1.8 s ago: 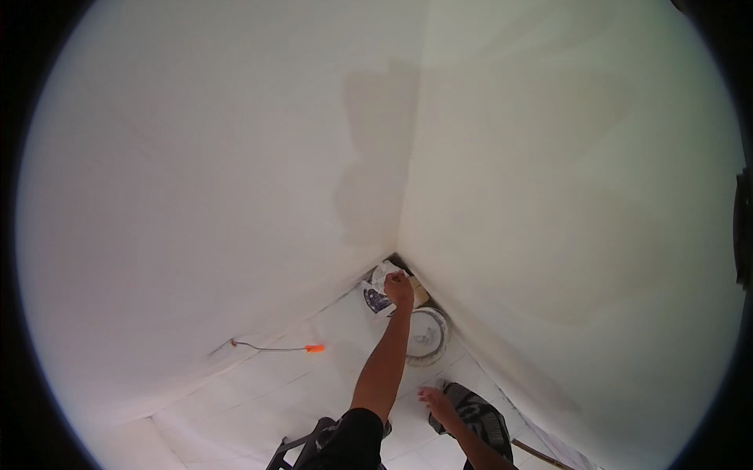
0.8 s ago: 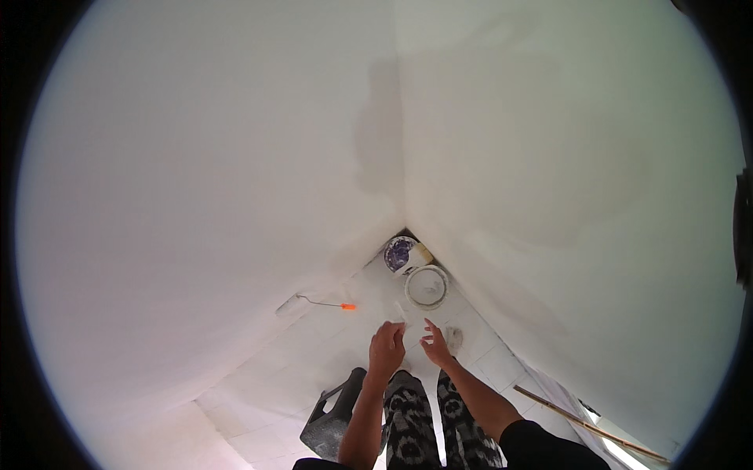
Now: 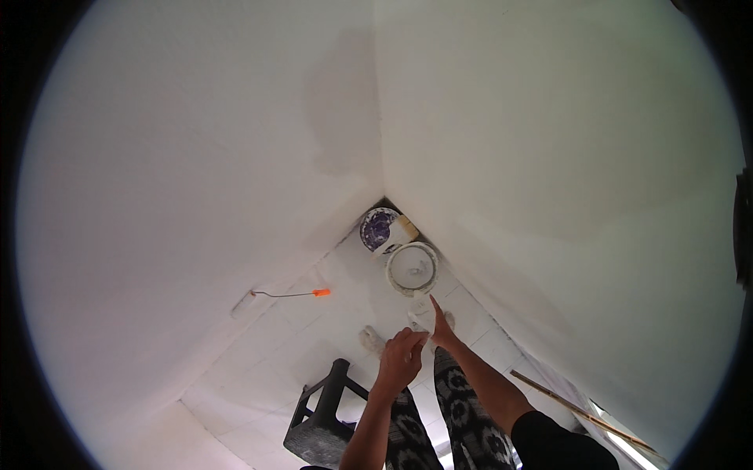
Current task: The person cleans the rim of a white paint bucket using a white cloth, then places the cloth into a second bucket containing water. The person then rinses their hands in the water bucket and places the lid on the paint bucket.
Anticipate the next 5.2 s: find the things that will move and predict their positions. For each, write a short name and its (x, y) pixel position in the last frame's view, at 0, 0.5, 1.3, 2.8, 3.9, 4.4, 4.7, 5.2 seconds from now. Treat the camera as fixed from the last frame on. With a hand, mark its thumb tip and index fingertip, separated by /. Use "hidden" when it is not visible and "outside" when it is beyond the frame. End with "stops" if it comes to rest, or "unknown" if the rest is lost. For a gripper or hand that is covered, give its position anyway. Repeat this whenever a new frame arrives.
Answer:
white plastic bag: (422, 315) (412, 319) (426, 296) (414, 291) (430, 296) stops
left hand: (420, 341)/(425, 335) (409, 334)/(413, 328) (419, 275)/(418, 274) (419, 292)/(415, 292) (416, 269)/(415, 270) (420, 264)/(418, 268) (418, 261)/(417, 264) (417, 257)/(416, 263)
right hand: (422, 326)/(432, 297) (414, 326)/(418, 307) (433, 323)/(432, 325) (421, 314)/(421, 307) (437, 323)/(442, 320) (442, 326)/(445, 323) (445, 327)/(449, 325) (449, 333)/(453, 331)

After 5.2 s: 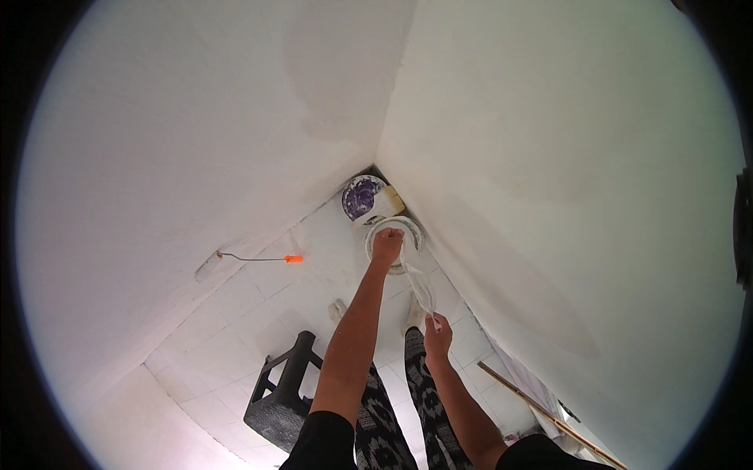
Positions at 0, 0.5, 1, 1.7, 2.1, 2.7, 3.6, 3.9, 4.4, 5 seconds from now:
white plastic bag: (416, 276) (412, 281) (416, 268) (405, 272) (401, 274) (400, 277) (409, 270) (404, 272) (406, 286) (408, 277)
left hand: (402, 231)/(400, 238) (402, 240)/(402, 243) (417, 270)/(413, 273) (411, 281)/(409, 282) (403, 285)/(405, 284) (404, 289)/(404, 289) (412, 284)/(410, 285) (409, 286)/(406, 286) (394, 281)/(397, 286) (405, 281)/(397, 278)
right hand: (428, 317)/(431, 315) (422, 316)/(426, 313) (417, 304)/(420, 302) (405, 302)/(405, 298) (425, 287)/(419, 292) (407, 281)/(403, 285) (411, 288)/(410, 285) (410, 283)/(411, 284) (412, 283)/(413, 284) (416, 279)/(416, 280)

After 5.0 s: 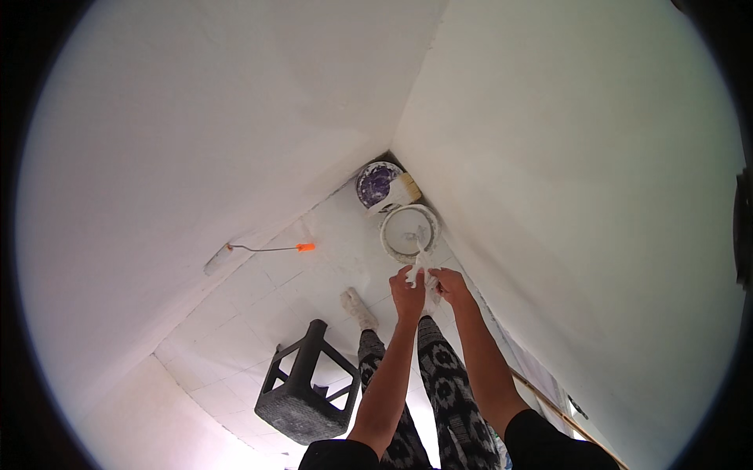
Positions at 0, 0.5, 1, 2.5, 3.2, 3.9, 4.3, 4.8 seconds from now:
left hand: (420, 273)/(411, 269) (417, 274)/(415, 271) (393, 250)/(392, 248) (428, 265)/(426, 263) (424, 271)/(422, 269) (420, 277)/(420, 274) (416, 279)/(416, 276) (419, 280)/(417, 279)
right hand: (430, 270)/(430, 270) (425, 270)/(427, 269) (427, 280)/(435, 273) (436, 272)/(439, 268) (441, 270)/(437, 271) (437, 271)/(433, 276) (430, 279)/(425, 287) (426, 277)/(422, 280)

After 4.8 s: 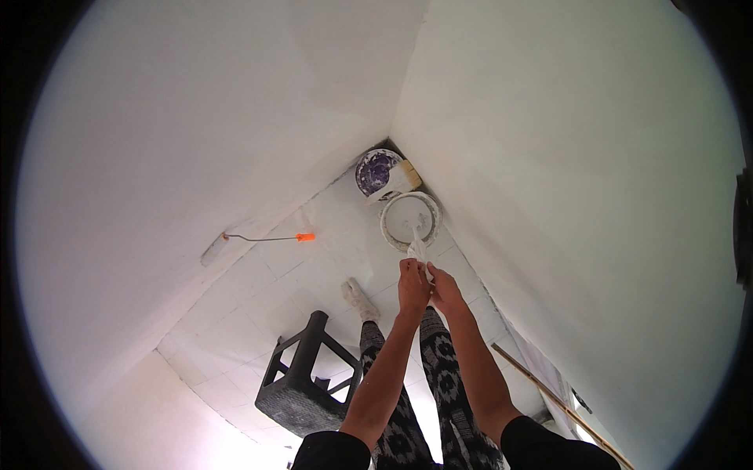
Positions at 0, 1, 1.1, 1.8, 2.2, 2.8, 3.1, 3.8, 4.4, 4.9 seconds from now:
white plastic bag: (418, 250) (422, 260) (422, 260) (420, 268) (420, 265) (421, 260) (419, 256) (416, 248) (418, 258) (414, 239)
left hand: (423, 268)/(421, 267) (423, 269)/(419, 264) (414, 265)/(409, 262) (398, 264)/(417, 271) (406, 260)/(428, 271) (386, 258)/(400, 260) (415, 258)/(412, 256) (421, 231)/(412, 226) (469, 205)/(456, 198) (446, 239)/(437, 231)
right hand: (430, 266)/(426, 269) (434, 266)/(433, 266) (435, 265)/(434, 265) (432, 272)/(426, 273) (432, 271)/(425, 272) (435, 267)/(429, 268) (428, 269)/(426, 270) (425, 263)/(424, 265) (423, 259)/(427, 261) (427, 257)/(424, 254)

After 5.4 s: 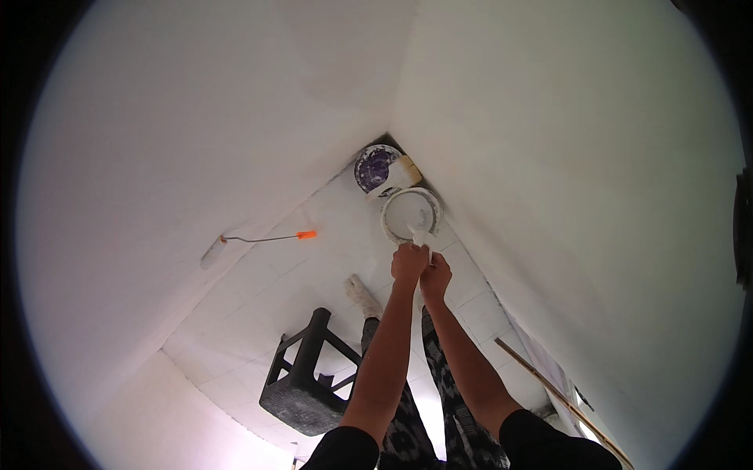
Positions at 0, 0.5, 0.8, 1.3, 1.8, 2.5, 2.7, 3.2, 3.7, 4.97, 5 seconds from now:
left hand: (427, 246)/(417, 250) (424, 246)/(421, 247) (423, 244)/(420, 243) (421, 245)/(421, 241) (420, 247)/(420, 243) (412, 247)/(410, 243) (411, 248)/(409, 245) (409, 246)/(408, 249) (406, 247)/(406, 249) stops

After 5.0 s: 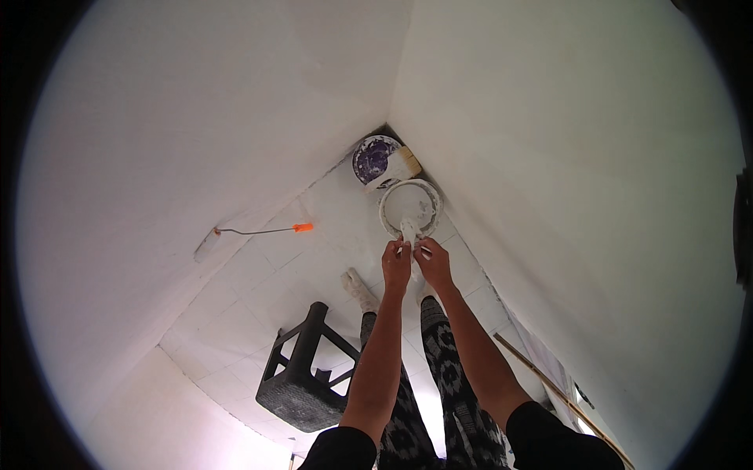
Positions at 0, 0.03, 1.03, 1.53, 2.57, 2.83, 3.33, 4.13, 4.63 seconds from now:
left hand: (407, 243)/(407, 245) (407, 243)/(407, 244) (405, 241)/(405, 246) (408, 240)/(407, 245) (406, 238)/(405, 240) (387, 230)/(398, 234) (390, 232)/(403, 234) (409, 241)/(407, 237) (416, 250)/(416, 244)

